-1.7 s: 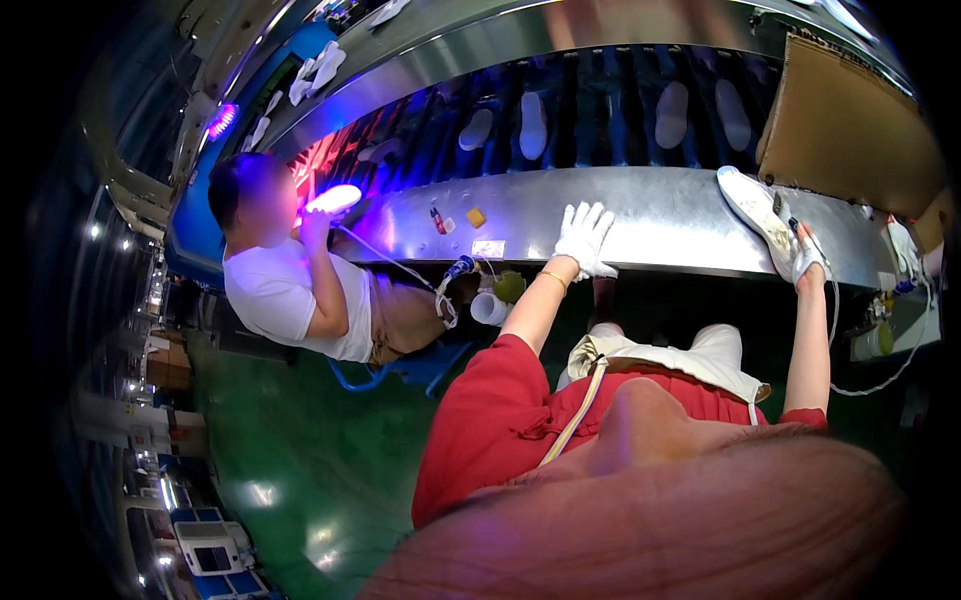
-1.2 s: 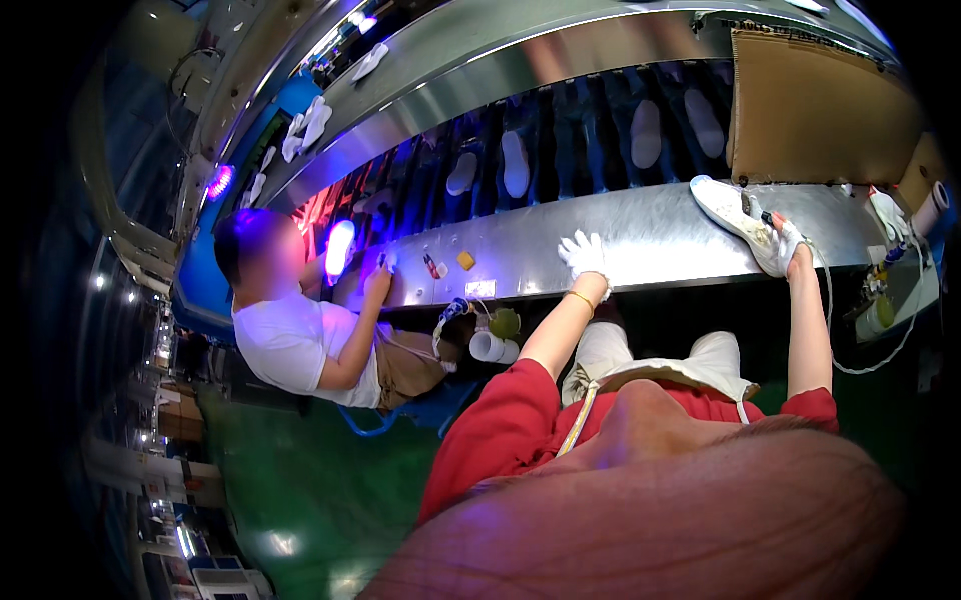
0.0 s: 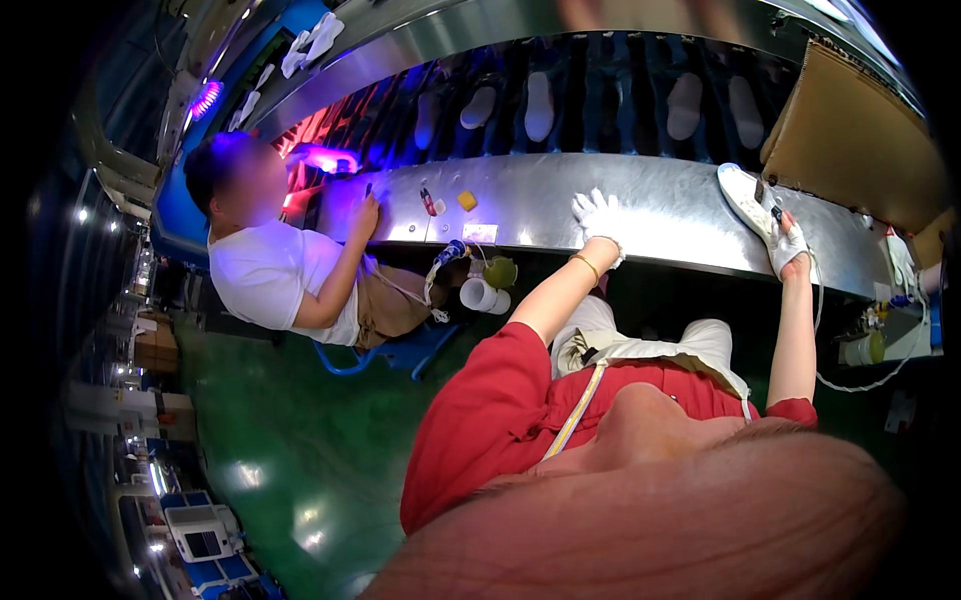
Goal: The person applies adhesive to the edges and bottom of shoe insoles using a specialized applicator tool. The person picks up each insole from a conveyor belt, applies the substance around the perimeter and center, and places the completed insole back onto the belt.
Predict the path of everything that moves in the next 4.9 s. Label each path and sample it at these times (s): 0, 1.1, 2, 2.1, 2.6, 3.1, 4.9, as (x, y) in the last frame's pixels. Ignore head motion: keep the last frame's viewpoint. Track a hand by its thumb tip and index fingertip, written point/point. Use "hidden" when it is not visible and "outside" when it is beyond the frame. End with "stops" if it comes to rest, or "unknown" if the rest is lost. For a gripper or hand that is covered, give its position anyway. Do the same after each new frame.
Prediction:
black glue applicator brush with hose: (778, 213) hidden (779, 222) (781, 225) (775, 219) (773, 218) (789, 238)

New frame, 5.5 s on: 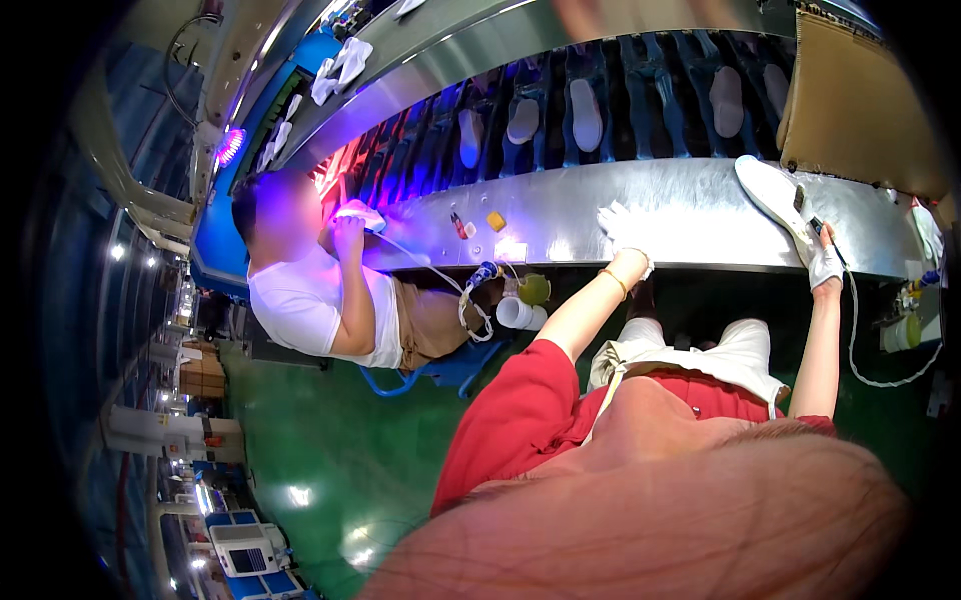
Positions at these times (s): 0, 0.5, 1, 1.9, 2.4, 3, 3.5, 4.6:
left hand: (642, 223)/(632, 203) (648, 260)/(643, 204) (661, 242)/(648, 203) (672, 200)/(660, 172) (670, 185)/(656, 160) (682, 214)/(673, 187) (688, 210)/(684, 186) (674, 254)/(679, 234)
right hand: (826, 229)/(822, 221) (822, 230)/(819, 222) (815, 225)/(813, 217) (820, 232)/(818, 227) (815, 222)/(813, 220) (809, 212)/(806, 210) (811, 220)/(809, 216) (805, 220)/(804, 215)

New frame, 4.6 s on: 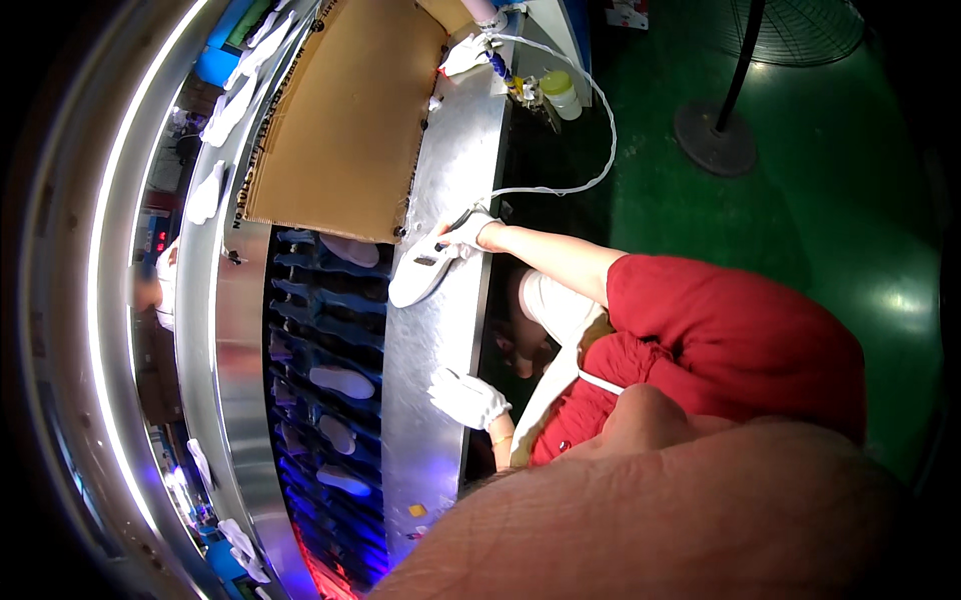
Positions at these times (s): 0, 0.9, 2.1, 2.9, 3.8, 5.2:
black glue applicator brush with hose: (449, 234) (451, 232) (449, 234) (454, 224) (454, 222) (490, 192)
left hand: (457, 376)/(441, 369) (478, 371)/(453, 364) (490, 388)/(461, 376) (488, 380)/(457, 373) (488, 381)/(460, 374) (257, 544)/(239, 544)
right hand: (438, 241)/(434, 239) (438, 240)/(434, 238) (436, 243)/(434, 241) (451, 225)/(448, 222) (451, 219)/(449, 217) (484, 191)/(486, 187)

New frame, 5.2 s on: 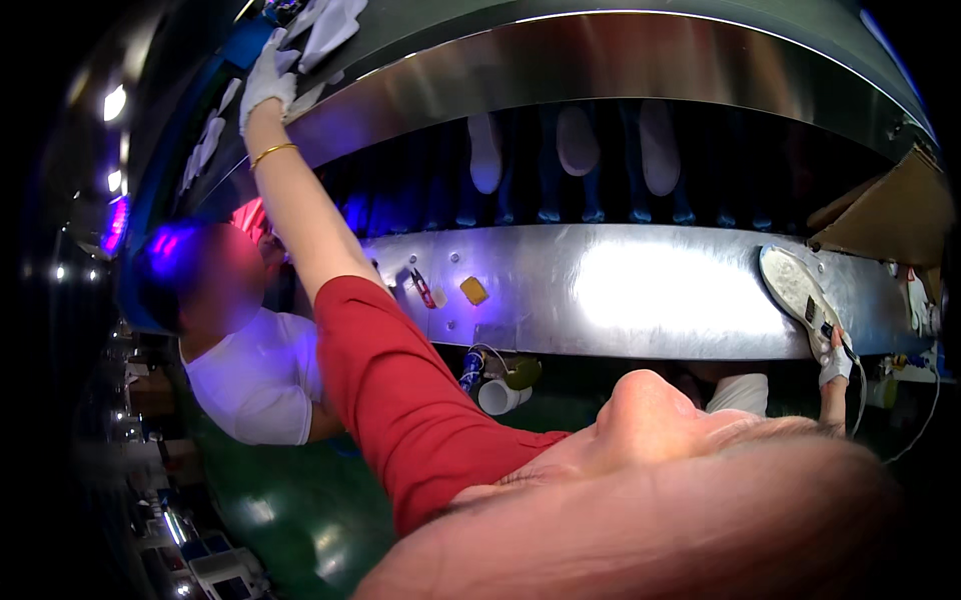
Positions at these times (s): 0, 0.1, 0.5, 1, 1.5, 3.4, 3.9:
black glue applicator brush with hose: (830, 331) (832, 333) (826, 328) (816, 315) (815, 313) (778, 404) (766, 424)
white shoe sole: (305, 19) (305, 19) (306, 16) outside outside (731, 402) (701, 393)
left hand: (289, 81)/(273, 58) (287, 83)/(275, 60) (291, 76)/(290, 70) outside outside (724, 371)/(762, 355) (686, 361)/(727, 340)
right hand: (834, 328)/(833, 324) (836, 329)/(834, 326) (828, 322)/(826, 317) (818, 311)/(817, 306) (815, 308)/(814, 303) (765, 402)/(779, 383) (749, 431)/(755, 418)

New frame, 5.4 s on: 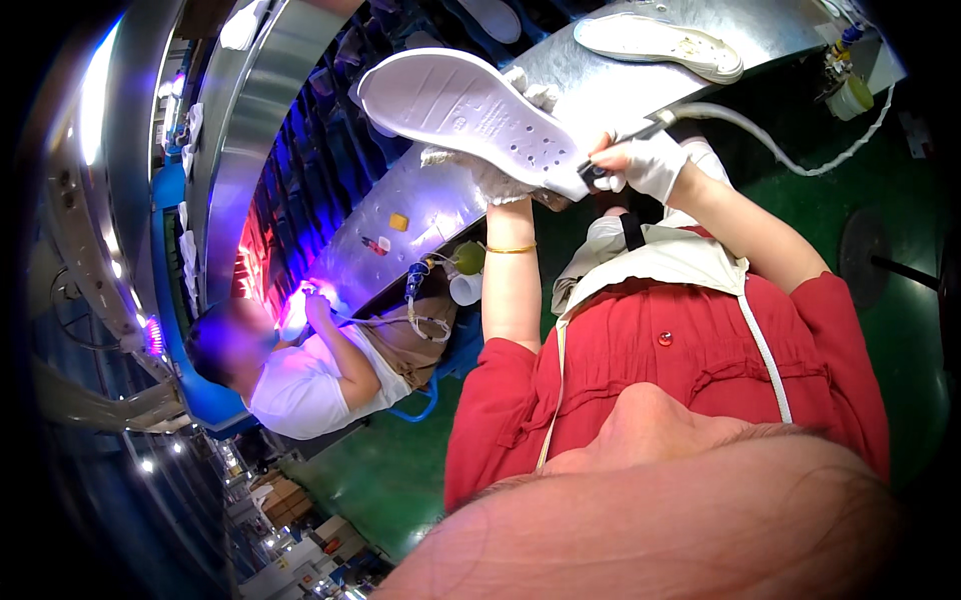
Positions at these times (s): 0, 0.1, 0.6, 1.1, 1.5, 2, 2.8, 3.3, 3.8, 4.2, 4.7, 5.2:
black glue applicator brush with hose: (616, 153) (613, 135) (619, 126) (602, 131) (614, 107) (631, 104) (625, 148) (624, 157) (620, 147) (619, 124) (625, 153) (603, 134)
white shoe sole: (478, 120) (478, 112) (534, 90) (536, 95) (526, 99) (539, 138) (551, 127) (529, 120) (509, 93) (514, 82) (506, 80) (557, 80)
left hand: (433, 157)/(490, 77) (434, 153)/(499, 74) (476, 91)/(541, 67) (505, 58)/(546, 64) (482, 66)/(526, 64) (494, 140)/(525, 111) (498, 123)/(528, 92) (469, 116)/(511, 76) (488, 138)/(522, 94) (462, 132)/(502, 75) (446, 115)/(496, 66) (491, 73)/(547, 68)
right hand: (595, 155)/(593, 153) (606, 136)/(598, 139) (610, 163)/(599, 154) (598, 151)/(589, 143) (604, 133)/(596, 124) (604, 110)/(602, 102) (602, 165)/(594, 144) (597, 171)/(595, 161) (590, 162)/(587, 151) (589, 146)/(587, 138) (598, 171)/(595, 161) (594, 162)/(581, 152)

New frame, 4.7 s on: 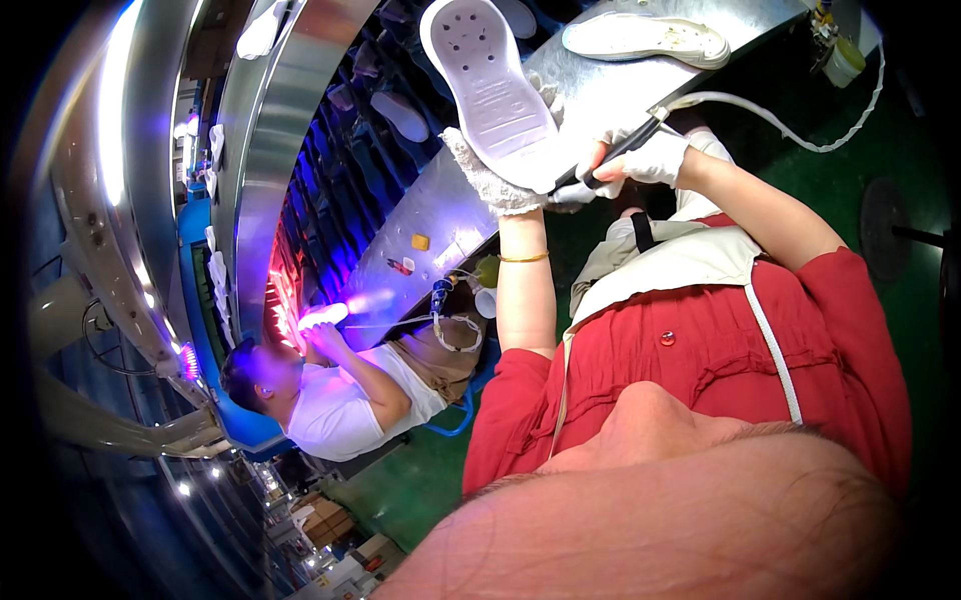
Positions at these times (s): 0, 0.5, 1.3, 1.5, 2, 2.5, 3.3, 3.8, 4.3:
black glue applicator brush with hose: (619, 151) (593, 136) (635, 96) (626, 84) (599, 127) (589, 54) (632, 125) (613, 71) (697, 22)
white shoe sole: (495, 96) (545, 89) (579, 113) (550, 89) (542, 107) (551, 119) (530, 119) (506, 106) outside
left hand: (444, 136)/(485, 84) (481, 90)/(534, 78) (532, 86)/(563, 91) (494, 100)/(549, 76) (499, 138)/(535, 100) (503, 146)/(548, 102) (491, 148)/(517, 111) (474, 143)/(501, 106) outside
right hand: (594, 173)/(592, 164) (588, 165)/(574, 156) (632, 123)/(621, 112) (595, 111)/(595, 102) (568, 139)/(566, 128) (572, 67)/(567, 54) (625, 134)/(609, 129) (579, 87)/(583, 89) (696, 5)/(687, 6)

